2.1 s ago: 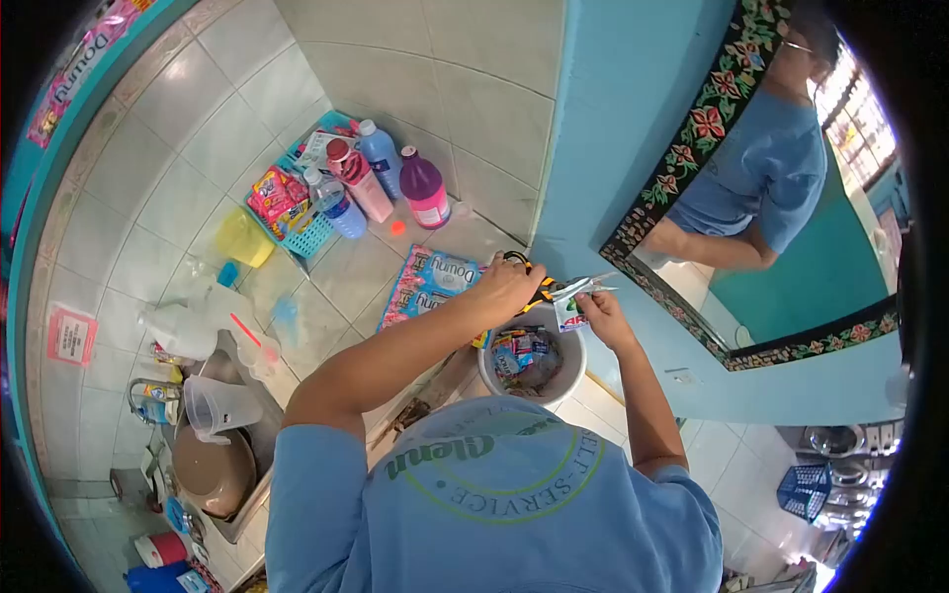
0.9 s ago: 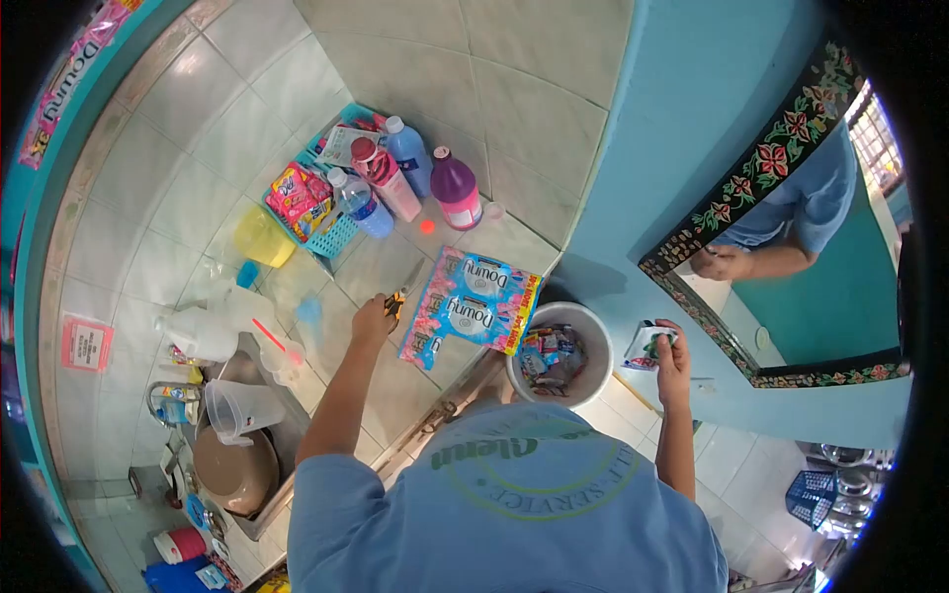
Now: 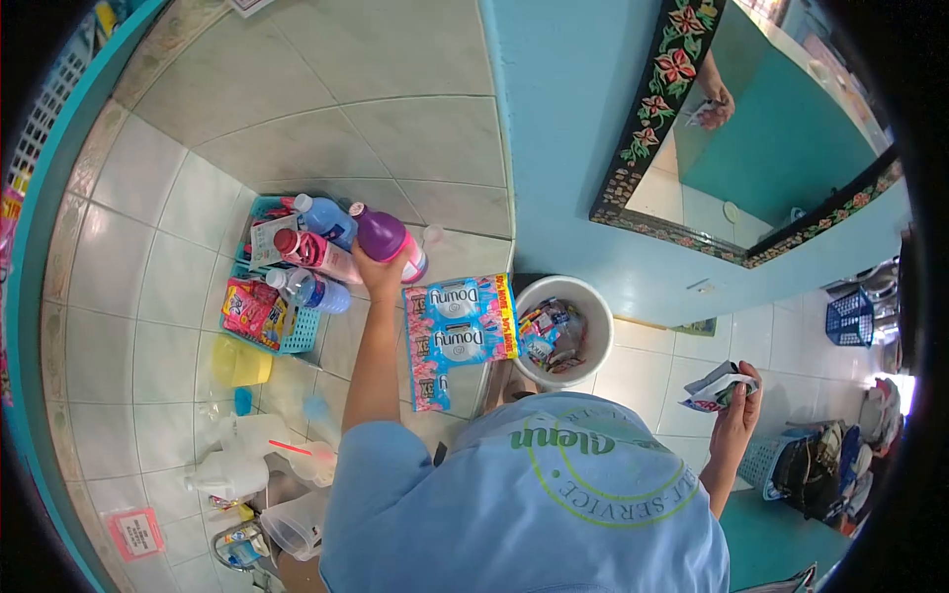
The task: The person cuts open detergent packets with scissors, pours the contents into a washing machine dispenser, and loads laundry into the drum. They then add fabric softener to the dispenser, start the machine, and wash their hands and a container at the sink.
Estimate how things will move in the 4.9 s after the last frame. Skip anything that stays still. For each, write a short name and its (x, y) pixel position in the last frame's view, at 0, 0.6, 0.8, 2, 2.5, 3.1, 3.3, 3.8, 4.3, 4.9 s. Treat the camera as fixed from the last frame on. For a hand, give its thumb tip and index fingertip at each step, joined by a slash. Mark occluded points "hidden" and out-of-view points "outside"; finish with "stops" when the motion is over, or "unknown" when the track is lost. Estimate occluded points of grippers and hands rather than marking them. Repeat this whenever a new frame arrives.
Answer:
Ariel detergent sachet: (715, 388) (704, 368) (707, 365) (710, 371) (710, 371) (709, 367) (708, 366) (709, 363) (708, 363) (713, 379)
purple bottle with pink label: (389, 243) (411, 303) (413, 300) (414, 292) (414, 290) (414, 290) (413, 290) (415, 289) (400, 261) (386, 236)
left hand: (410, 246)/(363, 231) (419, 311)/(407, 274) (422, 305)/(413, 273) (423, 285)/(422, 274) (423, 281)/(423, 274) (423, 279)/(422, 272) (423, 279)/(422, 274) (424, 282)/(423, 272) (414, 265)/(389, 232) (415, 258)/(378, 250)
right hand: (744, 385)/(743, 364) (733, 363)/(730, 345) (735, 362)/(732, 344) (736, 371)/(735, 351) (735, 369)/(735, 351) (735, 364)/(733, 347) (733, 363)/(733, 347) (734, 360)/(732, 342) (734, 360)/(732, 342) (742, 378)/(742, 357)

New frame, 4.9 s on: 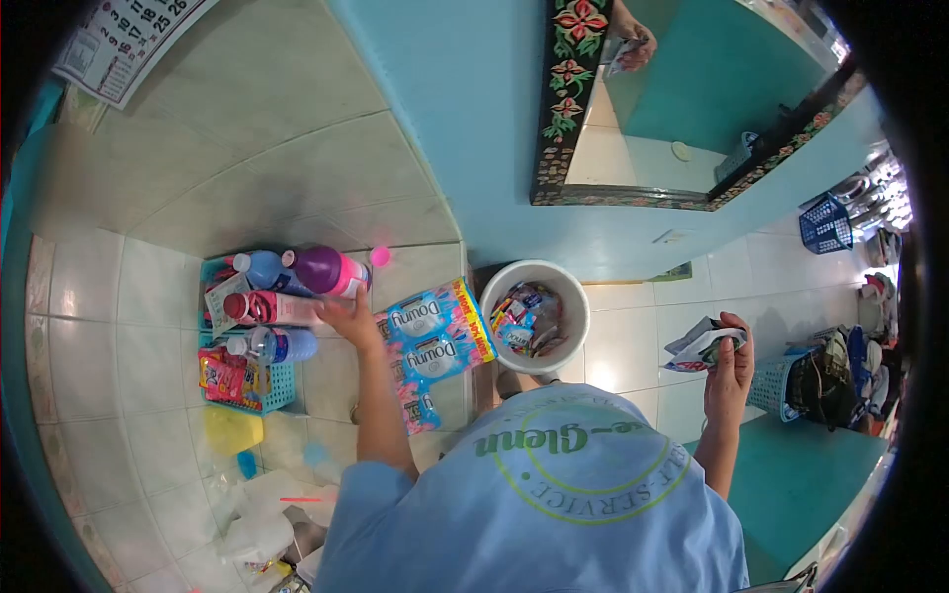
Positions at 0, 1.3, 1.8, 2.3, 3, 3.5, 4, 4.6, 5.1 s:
Ariel detergent sachet: (698, 345) (805, 391) (835, 399) (855, 378) (892, 324) (902, 289) hidden hidden hidden
clear plastic measuring scoop: (380, 256) (439, 275) (719, 292) (843, 274) (889, 245) hidden hidden hidden hidden
left hand: (365, 288)/(326, 289) (466, 293)/(464, 288) (709, 326)/(702, 319) (827, 291)/(825, 292) (879, 250)/(877, 250) (894, 233)/(893, 234) unknown
right hand: (729, 338)/(725, 315) (816, 387)/(814, 371) (841, 398)/(842, 387) (861, 381)/(860, 376) (895, 326)/(893, 325) unknown

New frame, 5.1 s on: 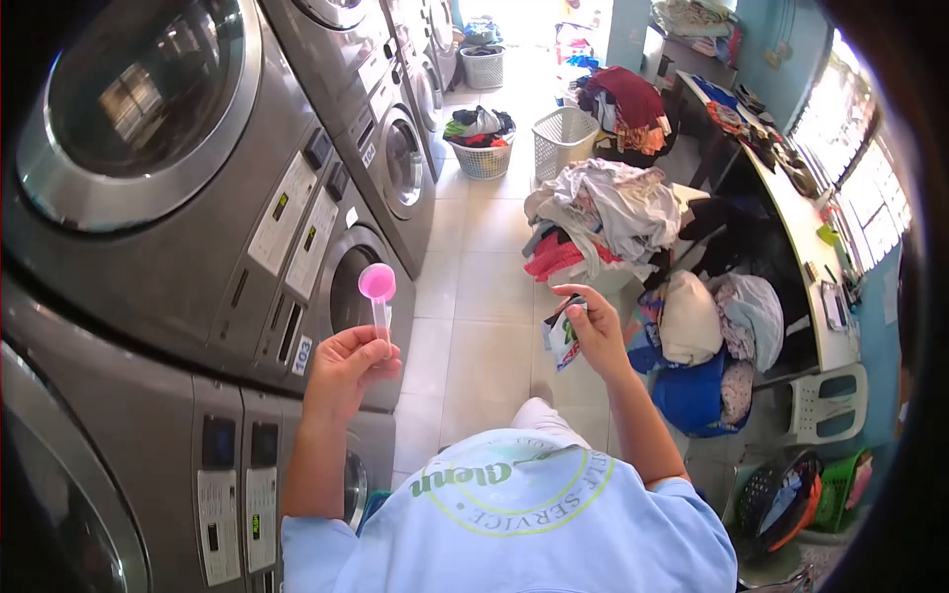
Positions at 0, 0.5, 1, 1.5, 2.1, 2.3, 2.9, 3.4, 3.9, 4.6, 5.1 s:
Ariel detergent sachet: (562, 335) (466, 164) (393, 138) (375, 135) (376, 123) (377, 120) (379, 121) (381, 120) (399, 117) (432, 111) (441, 99)
clear plastic measuring scoop: (377, 282) (368, 152) (348, 119) (337, 105) (337, 105) (341, 103) (343, 102) (344, 101) (353, 95) (361, 123) (366, 128)
washing machine dispenser drawer: (362, 126) (362, 126) (362, 126) (362, 126) (362, 126) (362, 126) (365, 133) (366, 136) (376, 137) (390, 146) (390, 146)
left hand: (379, 343)/(385, 335) (379, 180)/(380, 180) (357, 133)/(358, 135) (353, 111)/(352, 112) (358, 99)/(357, 105) (362, 98)/(361, 101) unknown
right hand: (569, 305)/(559, 292) (457, 148)/(453, 153) (383, 127)/(383, 131) (367, 125)/(367, 131) (368, 114)/(364, 124) (367, 112)/(363, 122) (369, 115)/(365, 124) (370, 112)/(365, 122) (388, 110)/(385, 122) (420, 104)/(418, 117) (430, 90)/(430, 101)

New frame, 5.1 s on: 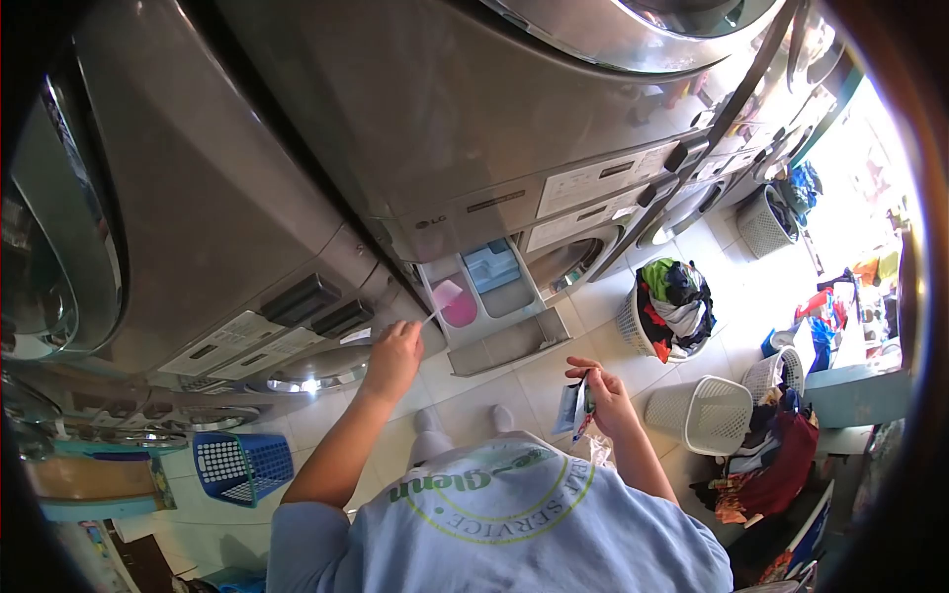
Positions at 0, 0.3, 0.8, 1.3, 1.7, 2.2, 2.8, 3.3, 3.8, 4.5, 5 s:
Ariel detergent sachet: (574, 408) (587, 393) (499, 321) (488, 319) (487, 300) (469, 303) (471, 304) (475, 305) (460, 313) (458, 294) (452, 302)
clear plastic measuring scoop: (448, 295) (446, 296) (410, 287) (431, 298) (429, 301) (416, 314) (409, 327) (412, 325) (404, 330) (402, 340) (400, 345)
left hand: (418, 340)/(418, 331) (413, 331)/(412, 324) (399, 337)/(397, 332) (418, 347)/(416, 343) (421, 350)/(418, 346) (410, 365)/(409, 361) (407, 379)/(405, 375) (410, 376)/(409, 372) (401, 381)/(398, 378) (401, 390)/(399, 387) (397, 394)/(395, 391)
right hand: (594, 367)/(571, 376) (603, 346)/(580, 354) (456, 287)/(481, 286) (478, 315)/(488, 309) (490, 295)/(487, 288) (480, 303)/(478, 295) (489, 325)/(487, 305) (485, 310)/(485, 307) (492, 333)/(490, 322) (510, 300)/(506, 292) (494, 312)/(484, 294)

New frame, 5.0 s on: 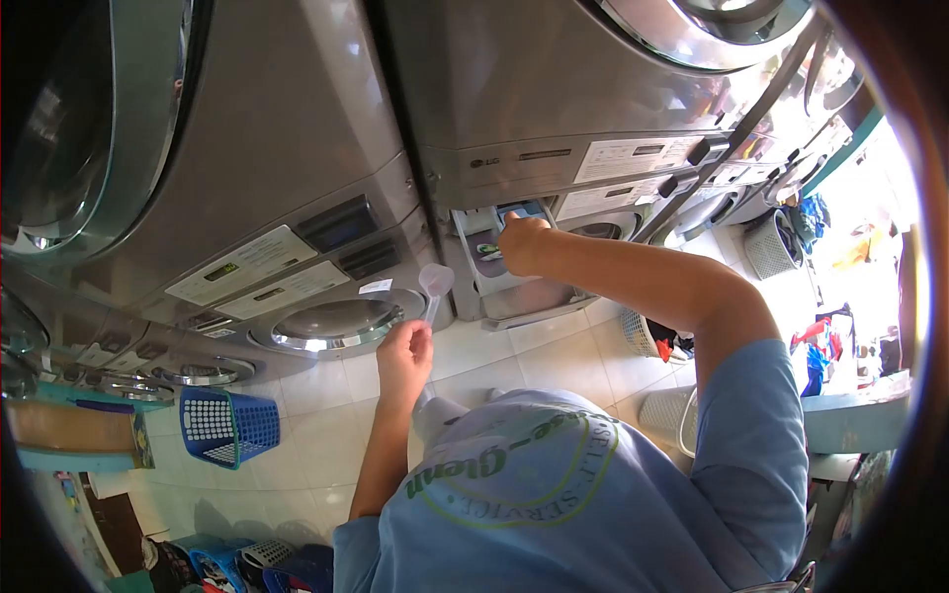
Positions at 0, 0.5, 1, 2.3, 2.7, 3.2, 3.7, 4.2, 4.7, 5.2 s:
clear plastic measuring scoop: (436, 280) (433, 288) (428, 297) (422, 300) (425, 304) (429, 305) (433, 305) (434, 309) (432, 318) (433, 319)
left hand: (427, 332)/(425, 328) (424, 339)/(420, 334) (422, 348)/(418, 343) stops
right hand: (528, 263)/(518, 247) (523, 275)/(515, 262) (544, 269)/(533, 265) (510, 264)/(506, 251) (517, 258)/(511, 250) (508, 262)/(500, 250) (510, 251)/(500, 244) (510, 253)/(506, 240) (513, 253)/(504, 243) (507, 246)/(499, 239)

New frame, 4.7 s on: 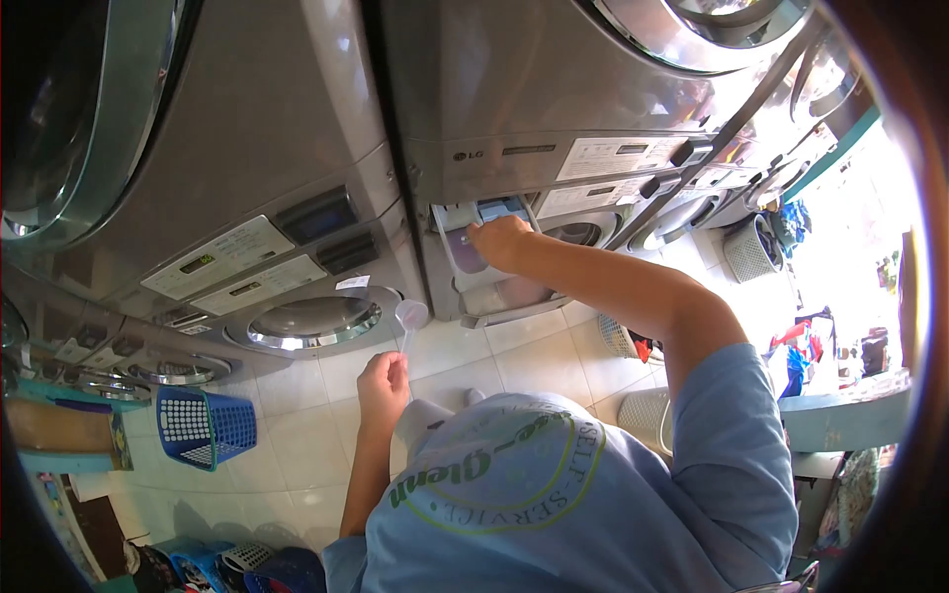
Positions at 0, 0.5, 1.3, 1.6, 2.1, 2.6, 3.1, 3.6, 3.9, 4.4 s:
Ariel detergent sachet: (469, 234) hidden hidden hidden hidden hidden hidden (95, 478) (106, 434) (84, 449)
clear plastic measuring scoop: (411, 314) (411, 315) (412, 317) (386, 326) (262, 413) (168, 513) (134, 545) (119, 559) hidden hidden
washing machine dispenser drawer: (495, 270) (495, 270) (495, 270) (495, 270) (458, 270) hidden hidden hidden hidden hidden
right hand: (494, 249)/(484, 239) (488, 242)/(480, 235) (497, 258)/(491, 255) (501, 260)/(494, 258) (481, 257)/(483, 247) (434, 240)/(442, 224) (200, 388)/(206, 391) (99, 484)/(94, 474) (109, 442)/(105, 432) (86, 454)/(84, 447)

